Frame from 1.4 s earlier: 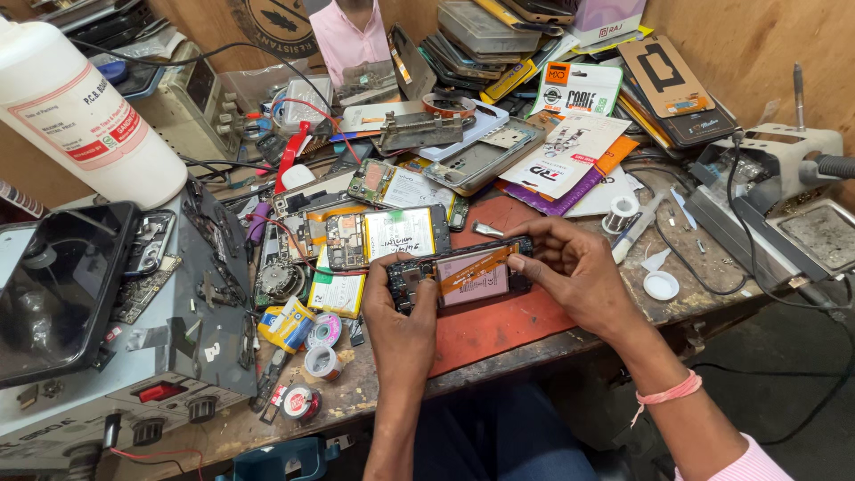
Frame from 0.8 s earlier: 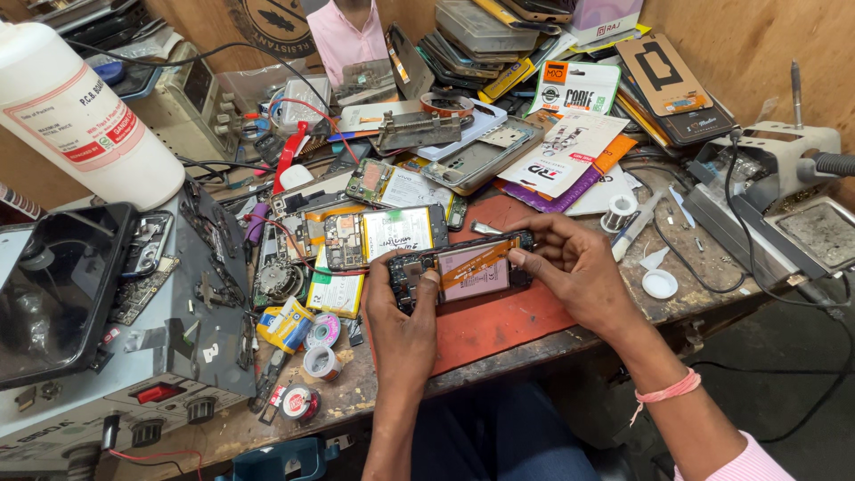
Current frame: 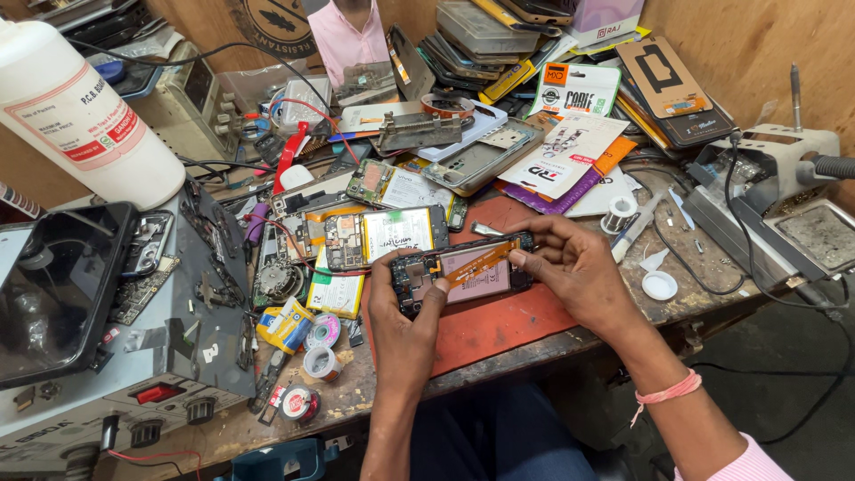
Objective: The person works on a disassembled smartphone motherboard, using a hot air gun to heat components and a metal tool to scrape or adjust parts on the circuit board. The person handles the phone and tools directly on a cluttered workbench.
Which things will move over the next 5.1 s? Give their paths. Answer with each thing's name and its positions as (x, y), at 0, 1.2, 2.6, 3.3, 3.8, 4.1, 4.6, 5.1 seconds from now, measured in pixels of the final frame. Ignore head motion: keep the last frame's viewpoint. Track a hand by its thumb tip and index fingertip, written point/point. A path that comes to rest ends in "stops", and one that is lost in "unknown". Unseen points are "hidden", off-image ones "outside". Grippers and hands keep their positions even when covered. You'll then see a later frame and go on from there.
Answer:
left hand: (443, 279)/(419, 257) (431, 271)/(423, 257) (435, 275)/(423, 261) (434, 267)/(421, 260) (446, 269)/(422, 265) (436, 273)/(413, 259) (426, 271)/(422, 259) (429, 269)/(422, 259)
right hand: (516, 258)/(512, 232) (515, 259)/(511, 233) (523, 258)/(512, 237) (517, 260)/(514, 237) (518, 255)/(516, 247) (520, 251)/(516, 238) (526, 253)/(517, 237) (535, 247)/(520, 237)

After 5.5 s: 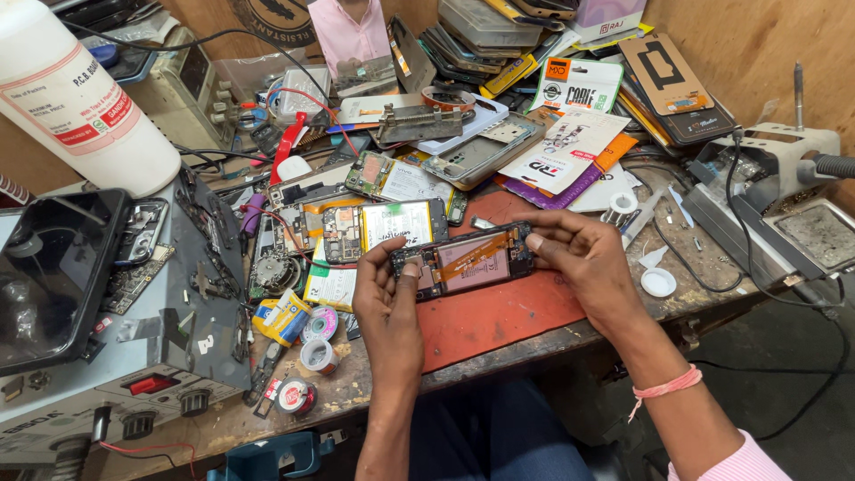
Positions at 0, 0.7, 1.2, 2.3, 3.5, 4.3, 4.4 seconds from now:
opened phone with blue board and one orange flex cable: (464, 262) (467, 253) (470, 248) (469, 238) (458, 248) (467, 268) (467, 267)
left hand: (413, 264)/(403, 241) (415, 261)/(401, 237) (415, 284)/(401, 231) (429, 272)/(395, 228) (421, 275)/(376, 231) (415, 282)/(391, 242) (416, 283)/(392, 243)
right hand: (532, 241)/(520, 219) (533, 246)/(526, 216) (534, 243)/(529, 218) (531, 243)/(528, 217) (524, 259)/(527, 232) (527, 268)/(510, 214) (527, 269)/(509, 215)

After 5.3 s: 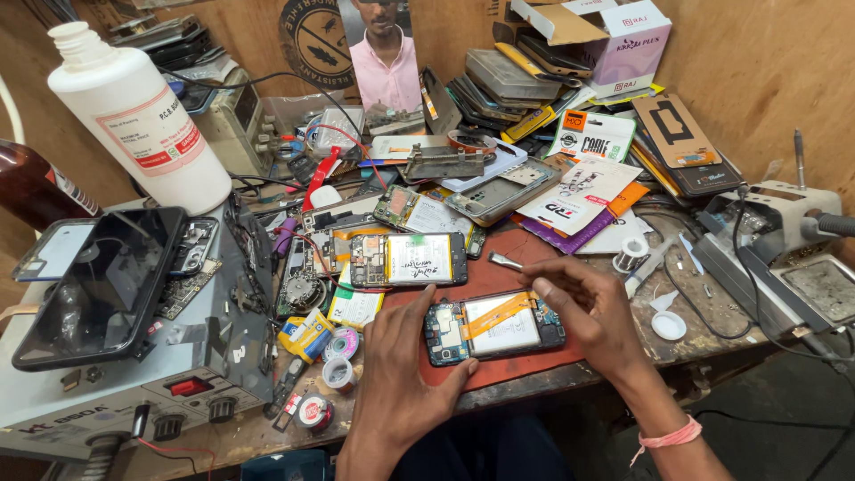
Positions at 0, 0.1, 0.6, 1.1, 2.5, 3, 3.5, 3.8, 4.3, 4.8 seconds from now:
opened phone with blue board and one orange flex cable: (494, 326) (494, 329) (487, 321) (475, 310) (482, 303) stops
silver metal wristwatch: (302, 290) (302, 290) (302, 290) (302, 290) (308, 282) (245, 268) (171, 307) (120, 334) (19, 387) (19, 387)
left hand: (469, 364)/(430, 287) (471, 363)/(430, 287) (471, 353)/(426, 289) (456, 340)/(414, 287) (308, 295)/(299, 252) (273, 291)/(222, 229) unknown
right hand: (543, 285)/(530, 275) (540, 286)/(527, 275) (529, 296)/(519, 276) (496, 332)/(498, 284) (495, 330)/(503, 282) stops

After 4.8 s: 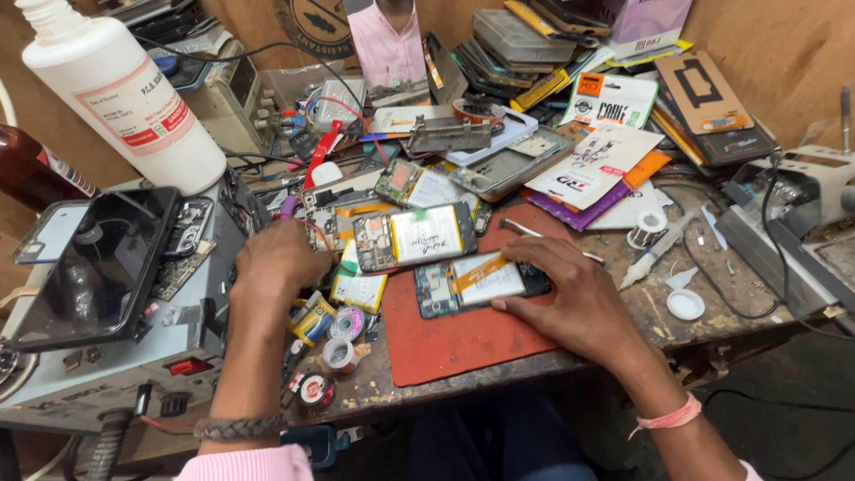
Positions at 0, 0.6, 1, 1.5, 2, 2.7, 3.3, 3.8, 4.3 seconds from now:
opened phone with green board and two orange flex cables: hidden hidden (314, 274) (258, 183) (329, 194) (486, 317) (481, 340) (477, 330) (479, 330)
opened phone with handwritten yellow-edged battery: (415, 237) (415, 237) (415, 237) (415, 237) (415, 237) (415, 237) (415, 237) (415, 237) (435, 235)
slim metal screwdriver: (553, 242) (566, 225) stops
left hand: (331, 258)/(300, 244) (340, 236)/(304, 212) (352, 258)/(280, 232) (253, 186)/(232, 152) (298, 173)/(244, 144) (458, 288)/(432, 274) (350, 248)/(307, 230) (335, 230)/(331, 183) (435, 259)/(426, 211)
right hand: (498, 304)/(508, 253) (494, 299)/(507, 249) (494, 300)/(509, 249) (491, 299)/(507, 247) (491, 303)/(523, 212) (510, 350)/(491, 279) (492, 385)/(482, 301) (481, 374)/(487, 291) (483, 373)/(489, 292)

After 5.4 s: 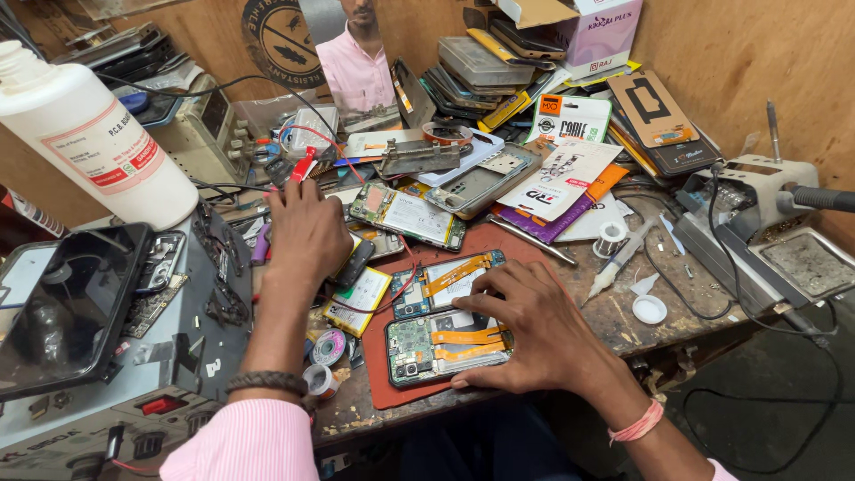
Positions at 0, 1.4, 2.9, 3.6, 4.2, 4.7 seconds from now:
opened phone with green board and two orange flex cables: (453, 346) (456, 322) (451, 322) (467, 317) stops
left hand: (333, 218)/(332, 210) (462, 255)/(448, 243) (415, 221)/(419, 203) (426, 317)/(419, 295) (395, 329)/(405, 302) (385, 330)/(399, 306)
right hand: (456, 389)/(462, 308) (473, 309)/(490, 264) (496, 282)/(499, 252) (537, 285)/(523, 276) (528, 292)/(515, 290) (514, 298)/(518, 290)

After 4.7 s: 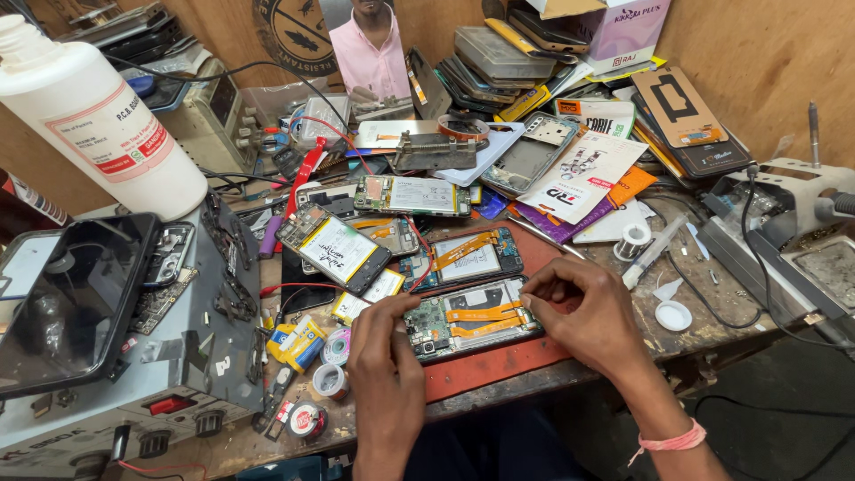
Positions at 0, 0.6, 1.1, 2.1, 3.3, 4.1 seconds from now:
soldering iron with blue-grey handle: (844, 204) (844, 204) (762, 237) (608, 299) (604, 314) (587, 301)
left hand: (394, 329)/(409, 304) (470, 362)/(459, 310) (470, 369)/(451, 315) (540, 476)/(538, 462) outside/(515, 461) (465, 360)/(413, 291)
right hand: (525, 299)/(529, 291) (821, 254)/(817, 252) outside/(853, 259) (555, 299)/(550, 282) (538, 316)/(532, 301) (525, 295)/(516, 275)

